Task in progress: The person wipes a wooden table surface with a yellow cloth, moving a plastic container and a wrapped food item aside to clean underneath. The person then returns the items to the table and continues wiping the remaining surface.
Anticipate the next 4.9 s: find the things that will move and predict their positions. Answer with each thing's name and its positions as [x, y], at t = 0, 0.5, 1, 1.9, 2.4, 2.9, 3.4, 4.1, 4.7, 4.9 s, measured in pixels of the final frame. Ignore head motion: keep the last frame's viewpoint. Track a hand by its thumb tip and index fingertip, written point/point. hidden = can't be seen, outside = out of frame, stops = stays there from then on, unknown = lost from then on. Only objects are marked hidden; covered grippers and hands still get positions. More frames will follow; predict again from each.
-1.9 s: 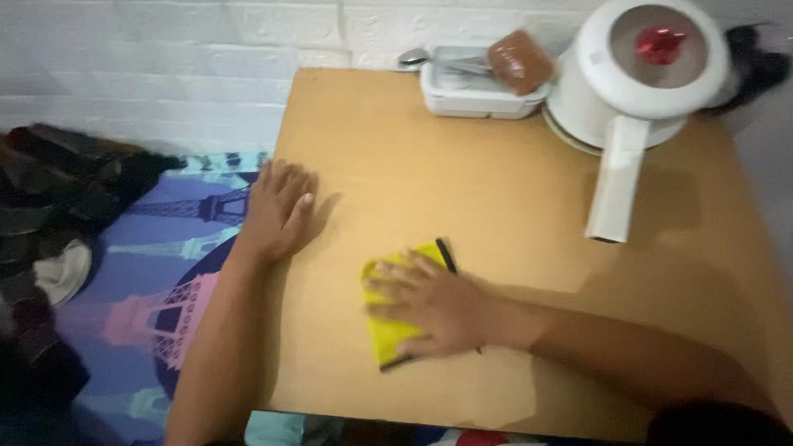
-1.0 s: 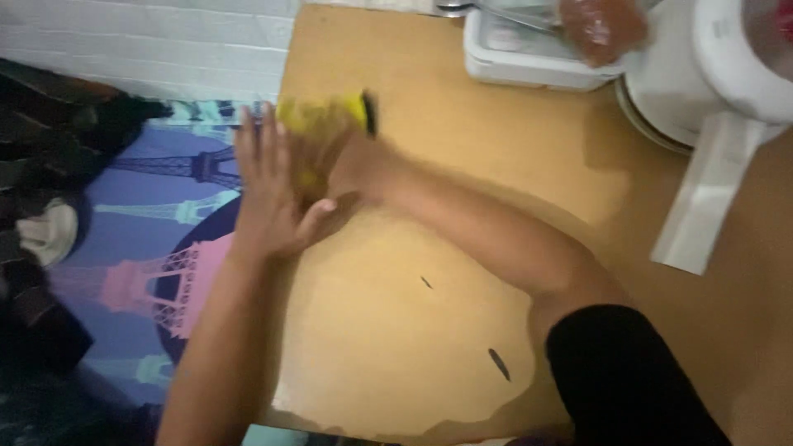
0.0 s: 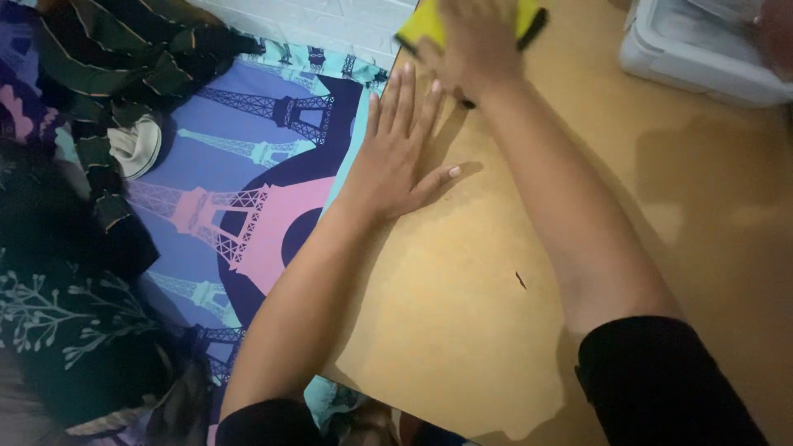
yellow cloth with black trim: [471, 25] [505, 298] [466, 140] [425, 281] [492, 31] [422, 301] [427, 43] [412, 302] [425, 43] [480, 29]
left hand: [459, 166]/[436, 87] [545, 344]/[573, 246] [487, 159]/[470, 99] [434, 297]/[448, 251] [513, 50]/[517, 6] [437, 327]/[445, 267] [453, 52]/[433, 6] [419, 335]/[437, 275] [456, 46]/[438, 9] [508, 38]/outside
right hand: [428, 35]/outside [512, 321]/[514, 307] [560, 276]/[546, 231] [548, 283]/[541, 230] [549, 270]/[540, 222] [554, 278]/[539, 229] [553, 265]/[551, 217] [554, 279]/[541, 238] [554, 269]/[544, 235] [558, 274]/[547, 237]

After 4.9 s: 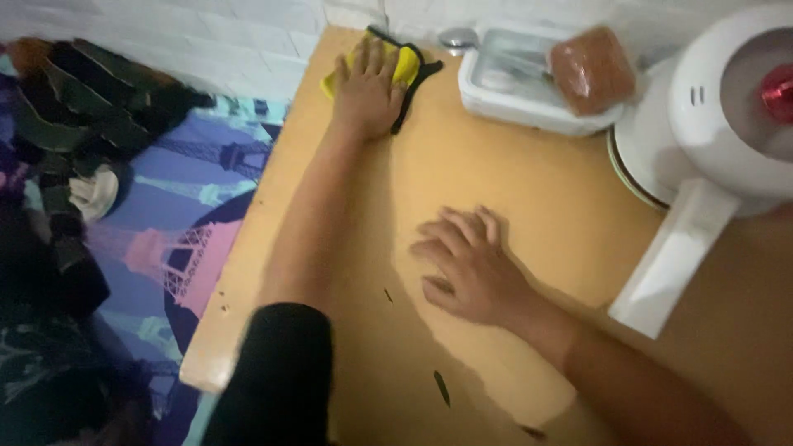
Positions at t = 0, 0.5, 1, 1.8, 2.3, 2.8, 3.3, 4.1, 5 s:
yellow cloth with black trim: [378, 77] [309, 368] [300, 177] [326, 304] [323, 92] [381, 187] [371, 218] [346, 184] [346, 182]
left hand: [401, 84]/[392, 48] [327, 409]/[337, 347] [330, 193]/[312, 149] [347, 331]/[351, 275] [346, 91]/[316, 62] [391, 220]/[401, 174] [304, 168]/[305, 141] [262, 148]/[268, 136] [271, 171]/[282, 141]
right hand: [428, 283]/[419, 249] [432, 293]/[420, 261] [428, 278]/[418, 249] [427, 288]/[419, 255] [424, 278]/[419, 246] [420, 288]/[412, 252] [337, 275]/[344, 224] [314, 230]/[298, 191] [313, 231]/[304, 186]

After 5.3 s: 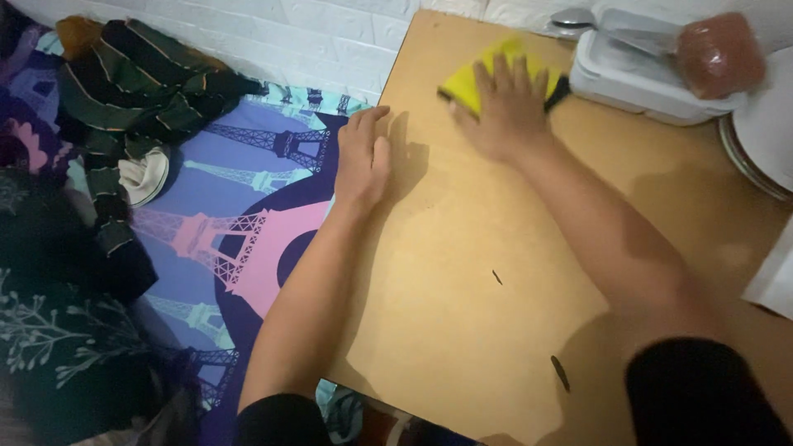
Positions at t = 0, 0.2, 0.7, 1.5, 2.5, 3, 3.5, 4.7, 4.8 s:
yellow cloth with black trim: [502, 82] [462, 54] [522, 236] [468, 195] [463, 180] [453, 67] [535, 272] [556, 295] [524, 272]
left hand: [385, 146]/[392, 112] [387, 124]/[389, 106] [408, 126]/[403, 138] [411, 139]/[407, 132] [492, 238]/[480, 163] [496, 83]/[456, 46] [548, 323]/[567, 254] [568, 346]/[586, 298] [526, 322]/[539, 277]
right hand: [458, 107]/[479, 66] [415, 89]/[433, 47] [491, 287]/[479, 241] [453, 235]/[421, 198] [469, 244]/[462, 215] [612, 286]/[598, 245] [623, 292]/[609, 249] [636, 279]/[624, 240] [628, 282]/[613, 240]

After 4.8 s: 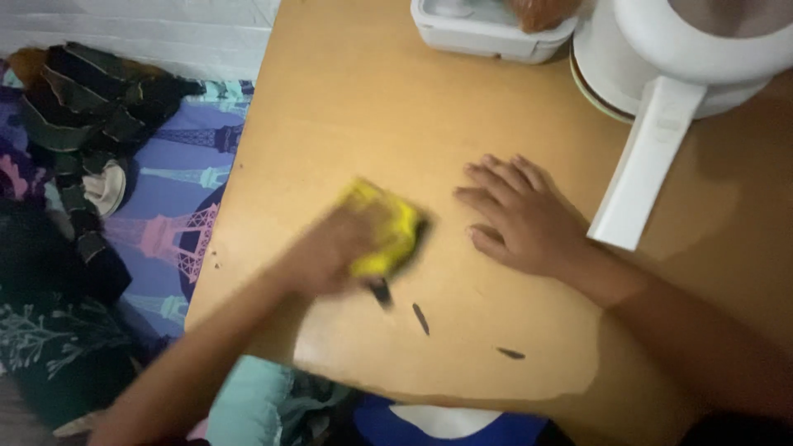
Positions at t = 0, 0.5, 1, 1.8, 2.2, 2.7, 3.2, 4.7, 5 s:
yellow cloth with black trim: [378, 235] [336, 33] [341, 258] [344, 47] [315, 244] [326, 17] [323, 241] [305, 273] [260, 186]
left hand: [380, 281]/[396, 239] [373, 36]/[354, 16] [360, 306]/[370, 246] [379, 66]/[365, 34] [343, 281]/[340, 226] [367, 28]/outside [342, 283]/[347, 229] [318, 321]/[330, 265] [293, 204]/[279, 161]
right hand: [472, 233]/[460, 195] [459, 230]/[444, 195] [462, 238]/[451, 199] [408, 222]/[398, 183] [414, 228]/[399, 197] [407, 220]/[399, 185] [412, 230]/[397, 195] stops

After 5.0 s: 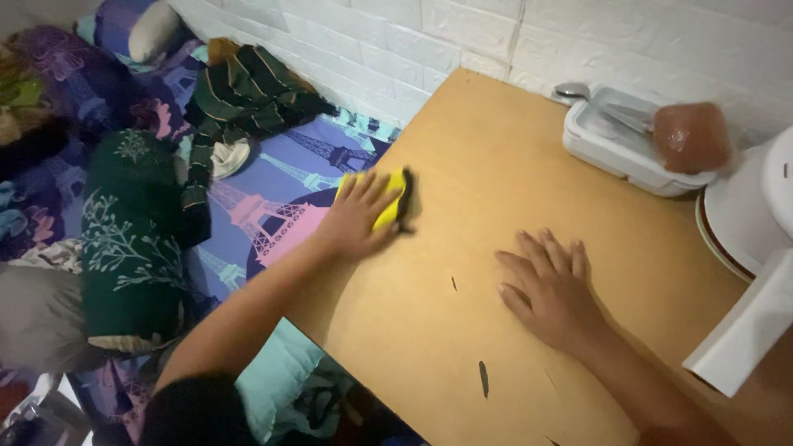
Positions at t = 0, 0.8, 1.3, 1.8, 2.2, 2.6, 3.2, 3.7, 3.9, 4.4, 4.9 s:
yellow cloth with black trim: [377, 203] [451, 240] [385, 193] [495, 140] [426, 292] [425, 150] [501, 194] [402, 266] [409, 165] [486, 147] [523, 294]
left hand: [397, 229]/[400, 190] [455, 287]/[480, 233] [407, 224]/[411, 181] [527, 170]/[524, 127] [436, 350]/[460, 283] [457, 178]/[447, 138] [518, 230]/[526, 186] [408, 316]/[426, 255] [432, 195]/[421, 146] [515, 181]/[512, 137] [520, 233]/[516, 245]
right hand: [505, 289]/[498, 255] [498, 293]/[494, 261] [498, 292]/[494, 260] [497, 292]/[498, 258] [498, 304]/[496, 273] [498, 298]/[499, 269] [501, 295]/[505, 261] [497, 300]/[500, 268] [503, 299]/[505, 265] [497, 299]/[499, 264] [509, 335]/[500, 285]

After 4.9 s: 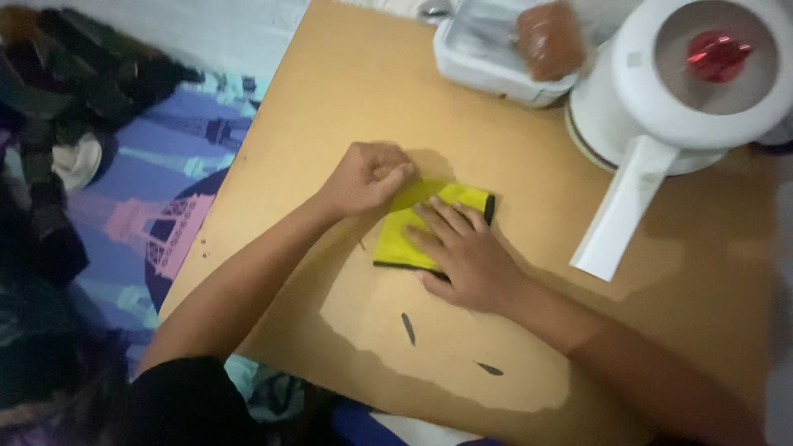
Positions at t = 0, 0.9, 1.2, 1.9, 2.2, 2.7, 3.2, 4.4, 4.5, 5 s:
yellow cloth with black trim: [431, 228] [447, 228] [447, 228] [447, 228] [447, 228] [447, 228] [450, 228] [582, 226] [576, 223] [521, 175]
white plastic container with spoons: [506, 52] [508, 50] [491, 61] [419, 75] [417, 74] [418, 69] [418, 69] [418, 69] [418, 69] [432, 61]
plastic-wrapped brown food: [550, 41] [556, 29] [533, 48] [457, 62] [460, 63] [467, 74] [368, 196] [349, 185] [355, 183] [355, 183]
left hand: [407, 170]/[408, 183] [553, 74]/outside [534, 89]/[526, 7] [465, 102]/[452, 22] [469, 105]/[454, 25] [468, 119]/[473, 29] [370, 237]/[378, 158] [352, 224]/[350, 147] [349, 215]/[346, 137] [425, 115]/[437, 25]
right hand: [424, 272]/[406, 226] [441, 270]/[430, 225] [436, 271]/[435, 231] [441, 280]/[428, 233] [435, 282]/[423, 234] [436, 285]/[424, 238] [435, 275]/[428, 235] [564, 275]/[560, 226] [547, 272]/[551, 214] [491, 210]/[495, 165]

